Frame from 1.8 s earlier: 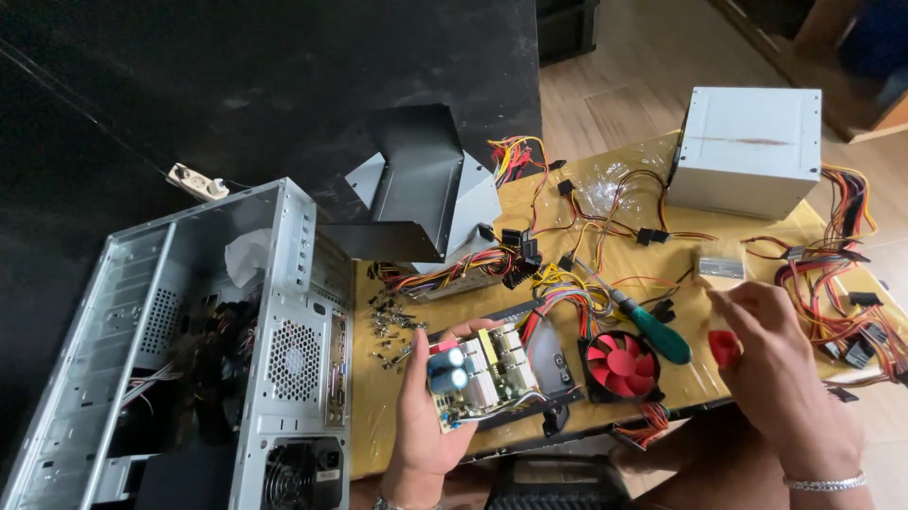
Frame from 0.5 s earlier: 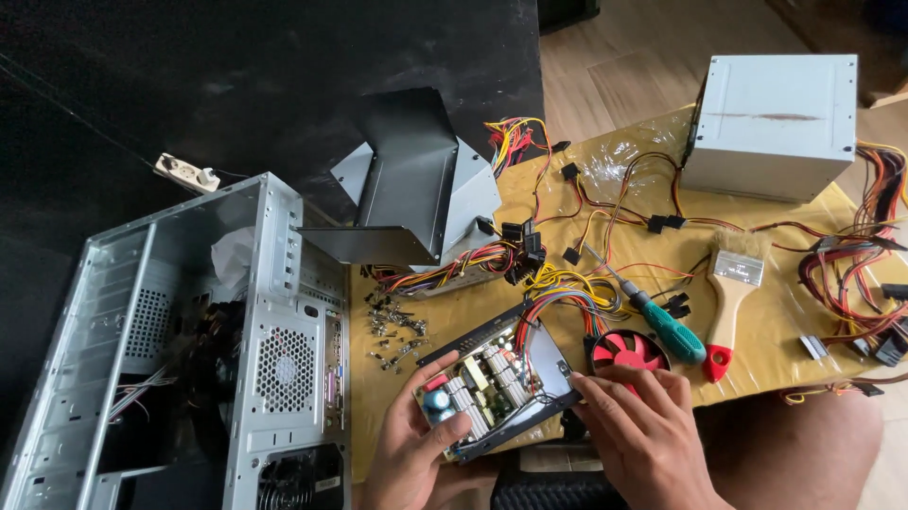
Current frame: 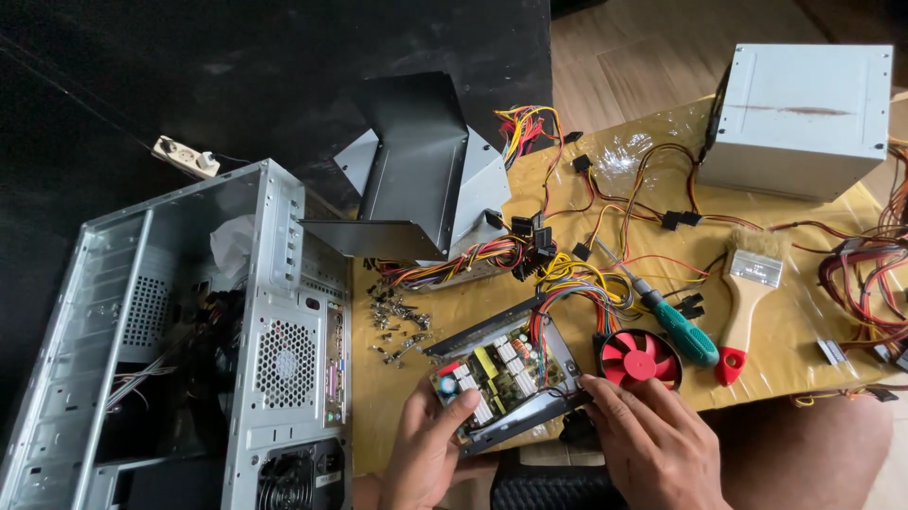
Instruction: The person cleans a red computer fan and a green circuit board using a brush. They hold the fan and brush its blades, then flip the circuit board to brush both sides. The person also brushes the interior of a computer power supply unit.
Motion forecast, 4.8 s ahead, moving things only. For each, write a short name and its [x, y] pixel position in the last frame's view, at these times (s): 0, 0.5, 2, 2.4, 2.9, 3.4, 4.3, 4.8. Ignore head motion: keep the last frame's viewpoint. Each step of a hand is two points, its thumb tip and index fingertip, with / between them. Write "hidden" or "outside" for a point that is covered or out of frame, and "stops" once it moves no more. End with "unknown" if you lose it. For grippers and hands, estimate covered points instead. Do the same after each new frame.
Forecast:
power supply circuit board: [491, 378] [492, 369] [506, 370] [511, 387] [520, 386] [519, 380] [520, 381] [517, 371]
open metal power supply tray: [511, 380] [504, 371] [512, 376] [519, 389] [530, 394] [528, 386] stops
left hand: [471, 391]/[468, 363] [482, 392]/[440, 361] [489, 384]/[470, 387] [508, 443]/[458, 382] [510, 443]/[472, 371] [509, 429]/[473, 370] [511, 422]/[483, 371] [517, 413]/[486, 346]
right hand: [585, 399]/[586, 372] [580, 396]/[578, 377] [594, 405]/[584, 381] [629, 431]/[603, 392] [619, 420]/[603, 349] [611, 422]/[598, 357] [620, 391]/[608, 394] [617, 403]/[614, 395]

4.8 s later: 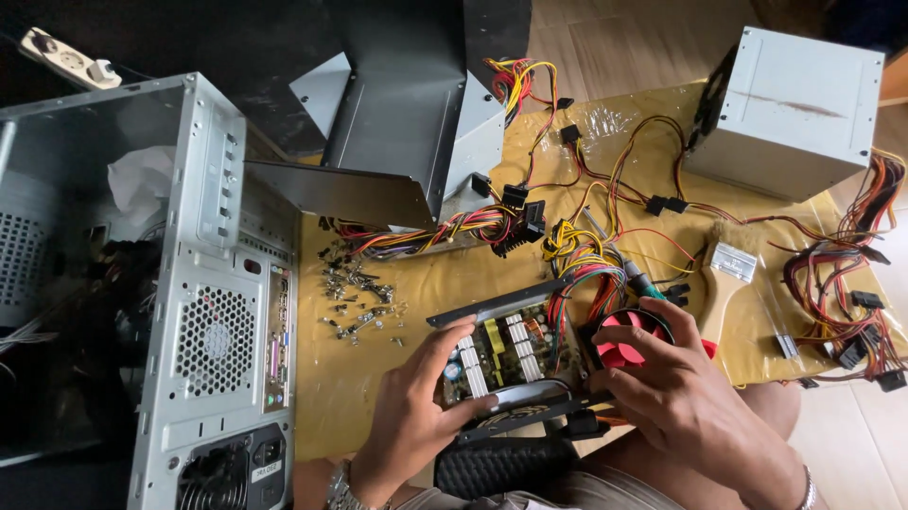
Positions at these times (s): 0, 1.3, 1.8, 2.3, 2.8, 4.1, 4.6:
power supply circuit board: [502, 354] [535, 384] [534, 378] [535, 383] [530, 386] [518, 346] [518, 346]
open metal power supply tray: [516, 366] [530, 383] [541, 365] [532, 373] [529, 387] [542, 361] [554, 352]
left hand: [499, 399]/[468, 325] [503, 448]/[462, 364] [500, 423]/[479, 354] [497, 424]/[473, 353] [510, 456]/[466, 356] [540, 458]/[506, 422] [642, 408]/[615, 368]
right hand: [603, 391]/[600, 382] [521, 433]/[555, 372] [504, 408]/[547, 385] [499, 404]/[536, 373] [499, 424]/[531, 365] [634, 425]/[648, 399] [653, 399]/[644, 379]

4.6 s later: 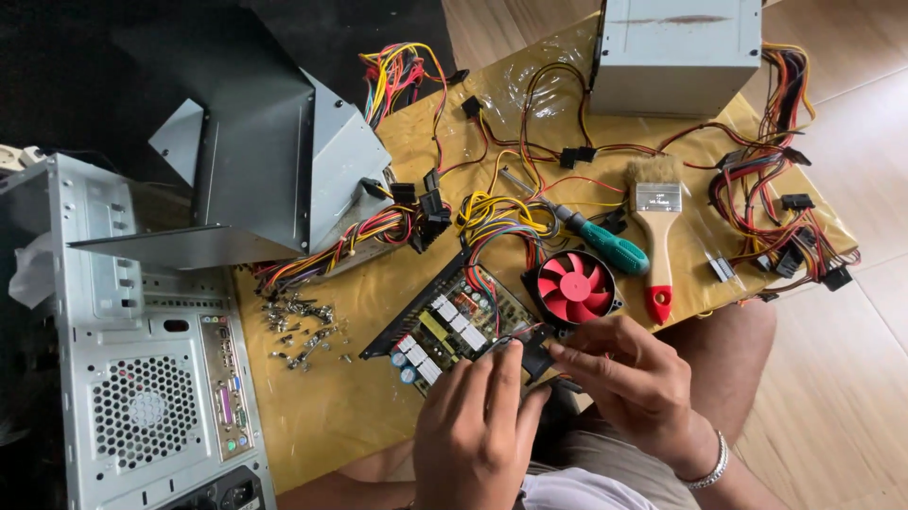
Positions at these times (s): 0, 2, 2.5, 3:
green-handled screwdriver: [590, 234] hidden [515, 467] [525, 440]
left hand: [548, 378]/[516, 344] [297, 427]/[288, 420] [286, 394]/[267, 385] [282, 400]/[266, 394]

